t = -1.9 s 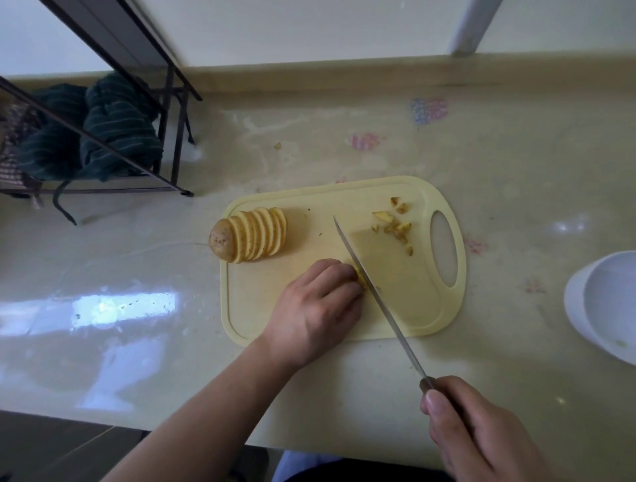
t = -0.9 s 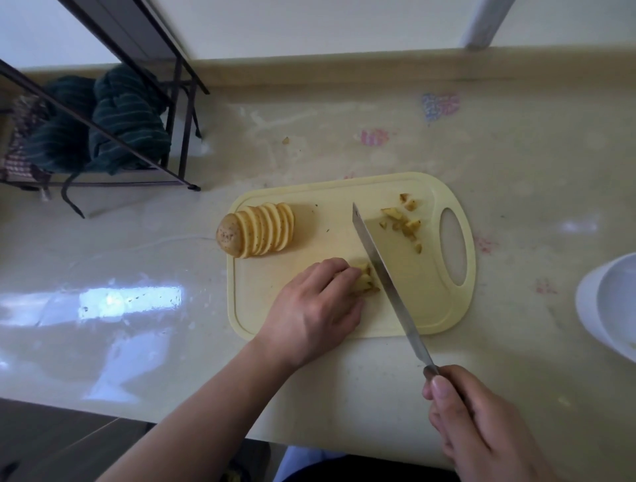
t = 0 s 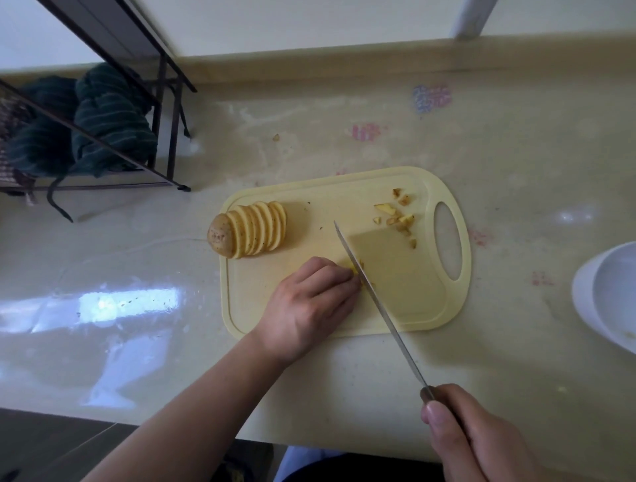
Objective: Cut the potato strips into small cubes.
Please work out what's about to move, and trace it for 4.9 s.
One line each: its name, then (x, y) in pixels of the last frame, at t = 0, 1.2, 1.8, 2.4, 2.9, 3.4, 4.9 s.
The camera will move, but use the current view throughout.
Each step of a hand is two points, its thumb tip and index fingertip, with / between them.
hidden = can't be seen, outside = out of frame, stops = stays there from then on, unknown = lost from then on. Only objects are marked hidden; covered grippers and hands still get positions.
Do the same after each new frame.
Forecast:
cleaver with wooden handle: (388, 318) (384, 298) (375, 262) (377, 296) (376, 305) (369, 271) (353, 282)
bunch of potato strips: (351, 270) (355, 267) (354, 269) (352, 271) (357, 279) hidden (340, 282)
left hand: (351, 284)/(351, 276) (354, 278)/(351, 275) (355, 278)/(351, 275) (348, 277)/(349, 276) (348, 279)/(348, 276) (347, 280)/(345, 278) (337, 289)/(331, 288)
right hand: (437, 425)/(424, 407) (456, 395)/(429, 381) (421, 329)/(416, 345) (445, 387)/(425, 378) (446, 399)/(422, 384) (416, 344)/(416, 360) (406, 369)/(404, 374)

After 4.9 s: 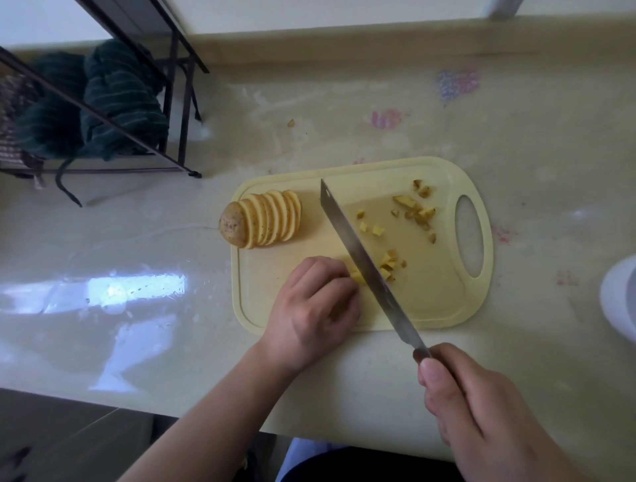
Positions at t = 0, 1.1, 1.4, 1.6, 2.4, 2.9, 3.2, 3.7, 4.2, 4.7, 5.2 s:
cleaver with wooden handle: (374, 278) (392, 259) (399, 256) (440, 227) (392, 322) (386, 307) (401, 326) (401, 308) (438, 246) (426, 250) (422, 265)
bunch of potato strips: (358, 277) (370, 272) (373, 270) (399, 258) (446, 266) (446, 266) (446, 266) (446, 266) hidden hidden hidden
potato slices cut into strips: (296, 211) (296, 211) (296, 211) (296, 211) (296, 211) (296, 211) (296, 211) (296, 211) (304, 206) (313, 200) (356, 277)
left hand: (352, 283)/(346, 282) (352, 284)/(348, 281) (360, 270)/(361, 266) (387, 244)/(390, 240) (407, 336)/(374, 336) (412, 261)/(388, 264) (314, 219)/(314, 214) (299, 250)/(300, 231) (320, 242)/(308, 192) (335, 226)/(322, 178) (372, 297)/(354, 256)
right hand: (432, 372)/(424, 375) (441, 334)/(428, 347) (461, 331)/(447, 352) (506, 309)/(480, 336) (454, 375)/(458, 357) (436, 360)/(457, 351) (486, 410)/(461, 360) (460, 351)/(461, 392) (493, 298)/(471, 333) (481, 312)/(456, 341) (482, 323)/(466, 361)

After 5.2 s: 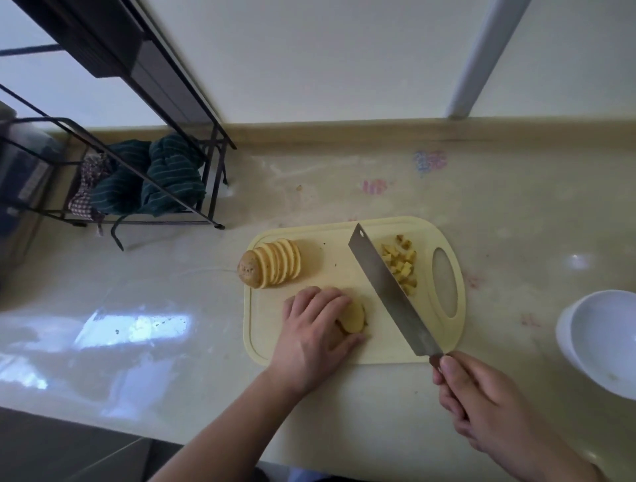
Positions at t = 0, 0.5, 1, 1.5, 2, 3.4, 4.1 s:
cleaver with wooden handle: (399, 303) (382, 312) (387, 326) (374, 300) (380, 319) (387, 345) (368, 310)
potato slices cut into strips: (349, 314) (361, 316) (367, 313) (366, 316) (362, 316) stops
left hand: (363, 333)/(348, 296) (367, 317)/(361, 305) (365, 316)/(361, 307) (365, 315)/(361, 306) (363, 317)/(359, 311) (357, 316)/(355, 312) (357, 314)/(354, 311)
right hand: (444, 350)/(438, 386) (425, 377)/(422, 386) (433, 383)/(429, 394) (412, 352)/(419, 381) (430, 385)/(419, 395) (462, 438)/(437, 415) (412, 363)/(424, 389)

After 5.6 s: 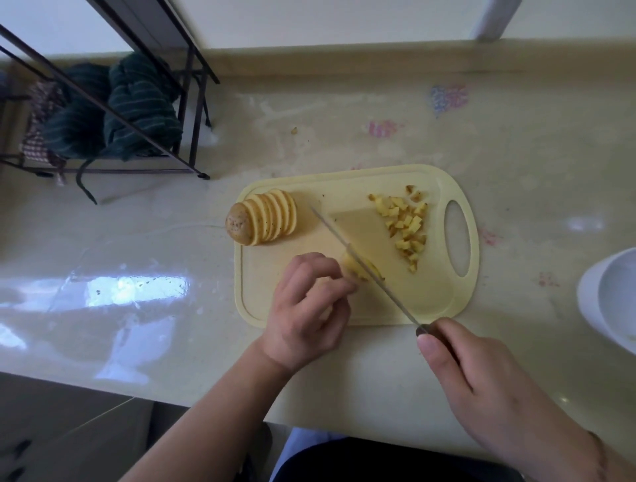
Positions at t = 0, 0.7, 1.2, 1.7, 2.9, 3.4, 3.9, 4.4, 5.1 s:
cleaver with wooden handle: (376, 279) (357, 334) (396, 366) (454, 317) (416, 243) (399, 217) (378, 219) (378, 219) (381, 192)
potato slices cut into strips: (355, 269) (359, 298) (353, 281) (360, 262) stops
single potato strip: (370, 266) (370, 266) (370, 266) hidden (360, 241) (359, 211) (357, 203) (354, 202) (362, 208)
left hand: (338, 277)/(349, 276) (349, 299)/(337, 294) (341, 288)/(354, 259) (361, 275)/(354, 256) (343, 243)/(344, 239) (353, 216)/(354, 209) (350, 216)/(353, 224) (348, 213)/(351, 221) (347, 220)/(353, 224)
right hand: (427, 343)/(436, 362) (398, 378)/(424, 376) (461, 407)/(481, 391) (536, 376)/(512, 370) (483, 302)/(462, 319) (456, 281)/(443, 305) (424, 271)/(426, 301) (422, 270)/(423, 304) (429, 246)/(421, 286)

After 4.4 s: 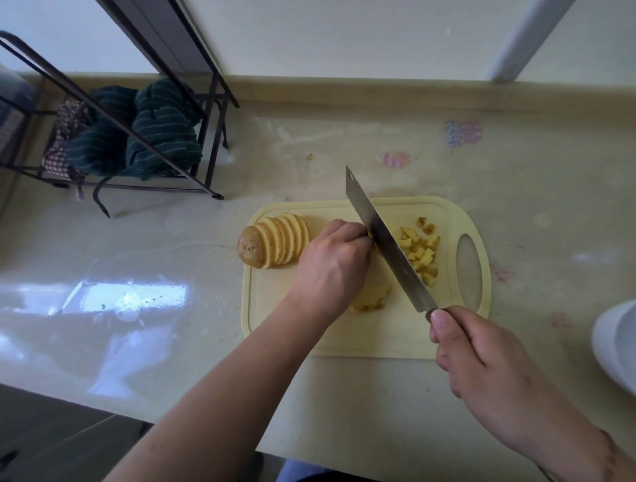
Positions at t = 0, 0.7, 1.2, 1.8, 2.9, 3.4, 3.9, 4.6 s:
cleaver with wooden handle: (394, 254) (398, 228) (469, 269) (414, 303) (396, 289) (401, 284) (404, 313) (406, 276)
potato slices cut into strips: (369, 298) (369, 298) (369, 298) (374, 297) (377, 289) (376, 287) (383, 292) (384, 294)
single potato strip: (372, 238) (378, 244) (379, 256) hidden hidden hidden hidden hidden
left hand: (360, 242)/(362, 250) (359, 248)/(364, 252) (367, 248)/(366, 251) (373, 307)/(361, 274) (379, 299)/(363, 270) (379, 296)/(359, 261) (372, 288)/(373, 285) (375, 289)/(370, 285)
right hand: (438, 312)/(436, 344) (446, 288)/(435, 325) (552, 368)/(504, 380) (476, 388)/(448, 386) (436, 365)/(430, 380) (446, 357)/(438, 382) (456, 404)/(452, 420) (450, 341)/(446, 368)

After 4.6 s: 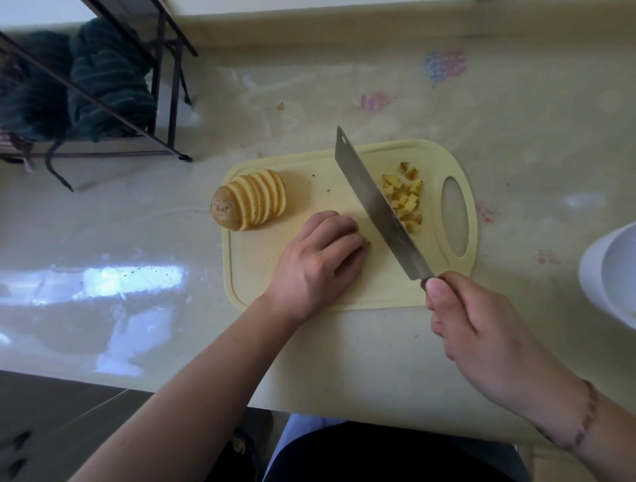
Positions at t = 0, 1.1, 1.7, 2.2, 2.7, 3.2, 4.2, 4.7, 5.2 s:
cleaver with wooden handle: (386, 221) (379, 227) (379, 270) (381, 230) (372, 257) (360, 243) (351, 248) (359, 247) (355, 265)
potato slices cut into strips: (364, 241) hidden hidden hidden (347, 237) (345, 234) (340, 229) (335, 243) (338, 251)
left hand: (358, 242)/(353, 238) (355, 242)/(351, 241) (348, 245)/(348, 243) (348, 246)/(344, 248) (345, 244)/(342, 244) (345, 243)/(343, 241) (337, 244)/(336, 243) (327, 246)/(323, 248) (332, 246)/(327, 242)
right hand: (432, 281)/(431, 310) (431, 291)/(433, 321) (433, 347)/(440, 369) (432, 293)/(430, 320) (431, 331)/(438, 354) (405, 310)/(417, 336) (394, 313)/(408, 343) (412, 324)/(418, 346) (404, 346)/(414, 365)

